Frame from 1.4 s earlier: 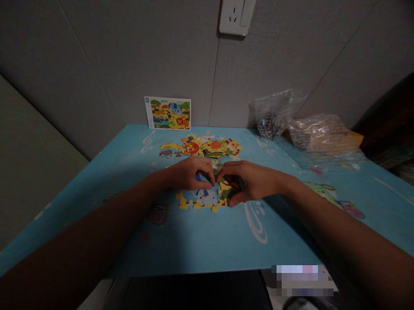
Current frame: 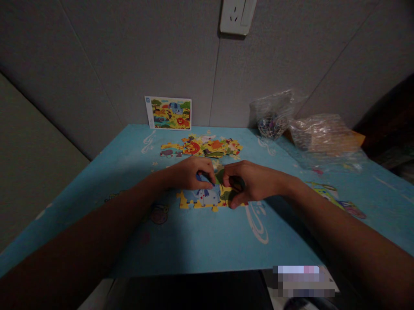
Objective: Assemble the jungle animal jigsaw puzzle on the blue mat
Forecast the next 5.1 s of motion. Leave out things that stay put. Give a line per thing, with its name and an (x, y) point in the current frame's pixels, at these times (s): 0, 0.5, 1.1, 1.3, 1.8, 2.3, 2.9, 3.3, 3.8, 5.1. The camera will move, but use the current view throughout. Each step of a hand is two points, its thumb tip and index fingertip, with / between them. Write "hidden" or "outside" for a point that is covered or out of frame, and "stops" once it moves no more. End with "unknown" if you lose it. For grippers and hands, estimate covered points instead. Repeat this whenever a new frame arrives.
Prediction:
right hand: (231, 210)/(230, 190) (229, 210)/(229, 191) (230, 200)/(230, 192) (230, 200)/(228, 191) (230, 201)/(227, 190) (230, 199)/(225, 188) (223, 194)/(225, 185) (222, 188)/(226, 183) (222, 187)/(227, 182) (235, 186)/(237, 185)

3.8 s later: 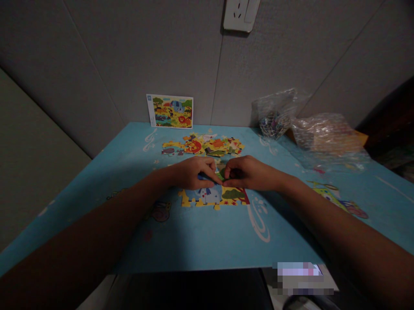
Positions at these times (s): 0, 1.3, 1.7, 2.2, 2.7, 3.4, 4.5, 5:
right hand: (223, 185)/(228, 181) (237, 185)/(238, 184) (237, 193)/(239, 192) (227, 193)/(230, 192) (228, 187)/(232, 187) (227, 185)/(232, 185) (240, 198)/(244, 197) (230, 191)/(234, 191)

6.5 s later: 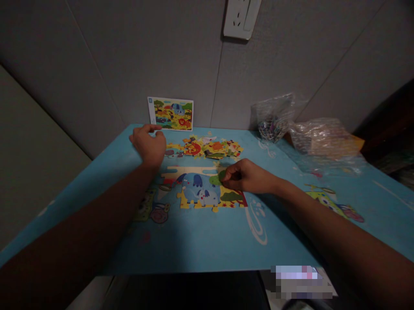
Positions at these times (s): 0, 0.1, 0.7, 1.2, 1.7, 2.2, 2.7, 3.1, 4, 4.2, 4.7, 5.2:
right hand: (226, 186)/(226, 189) (226, 188)/(227, 190) (225, 188)/(226, 190) (227, 192)/(227, 195) (232, 205)/(231, 208) (233, 207)/(229, 209) (240, 204)/(238, 207) (241, 203)/(240, 206) (245, 192)/(250, 195) (243, 190)/(247, 193) (241, 189)/(244, 192) (236, 187)/(241, 190)

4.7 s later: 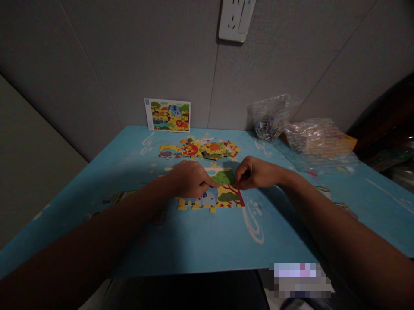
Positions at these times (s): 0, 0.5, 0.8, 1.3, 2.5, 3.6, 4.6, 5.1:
left hand: (204, 182)/(217, 186) (205, 181)/(217, 184) (206, 182)/(218, 185) (208, 181)/(219, 184) (205, 181)/(217, 184) (204, 181)/(217, 183) (204, 181)/(217, 184) (175, 143)/(173, 135)
right hand: (238, 189)/(241, 192) (233, 188)/(238, 190) (232, 189)/(237, 191) (232, 188)/(240, 190) (239, 188)/(244, 189) (232, 188)/(237, 192) (239, 185)/(243, 188) (227, 175)/(232, 177)

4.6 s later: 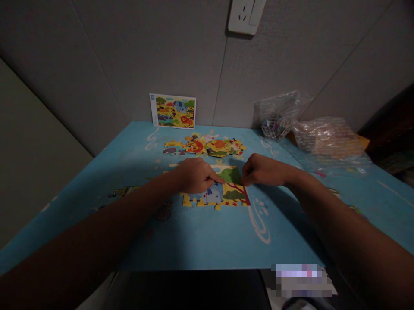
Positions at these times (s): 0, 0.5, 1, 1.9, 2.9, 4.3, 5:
gray hippo puzzle piece: (173, 148) (176, 148) (178, 147) (180, 135) (228, 149) (216, 167) (216, 168)
orange lion puzzle piece: (195, 146) (195, 146) (195, 146) (193, 147) (205, 159) (202, 157) (201, 158)
left hand: (209, 178)/(221, 181) (180, 139)/(178, 131) (185, 148)/(179, 142) (184, 135)/(182, 129) (208, 160)/(212, 152) (205, 164)/(213, 158) (204, 165)/(209, 162)
right hand: (245, 183)/(249, 187) (232, 173)/(238, 175) (232, 173)/(236, 175) (228, 168)/(230, 170) (227, 154)/(239, 162) (217, 170)/(230, 173) (216, 173)/(230, 174)

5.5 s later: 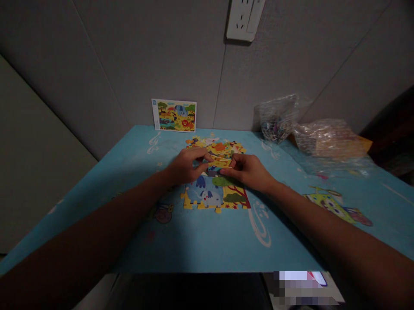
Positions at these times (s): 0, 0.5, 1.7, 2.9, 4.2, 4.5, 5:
gray hippo puzzle piece: (219, 165) (218, 166) (218, 166) (216, 163) (228, 156) (227, 158) (219, 153)
orange lion puzzle piece: (204, 160) (202, 160) (202, 162) (200, 150) (213, 159) (213, 159) (173, 142)
left hand: (208, 164)/(210, 164) (208, 164)/(213, 160) (213, 171)/(210, 163) (210, 155)/(205, 153) (216, 168)/(221, 150) (218, 171)/(220, 150) (179, 143)/(174, 135)
right hand: (219, 172)/(232, 173) (217, 172)/(230, 173) (216, 174)/(232, 172) (217, 169)/(230, 174) (221, 157)/(234, 165) (224, 155)/(231, 166) (223, 156)/(221, 163)

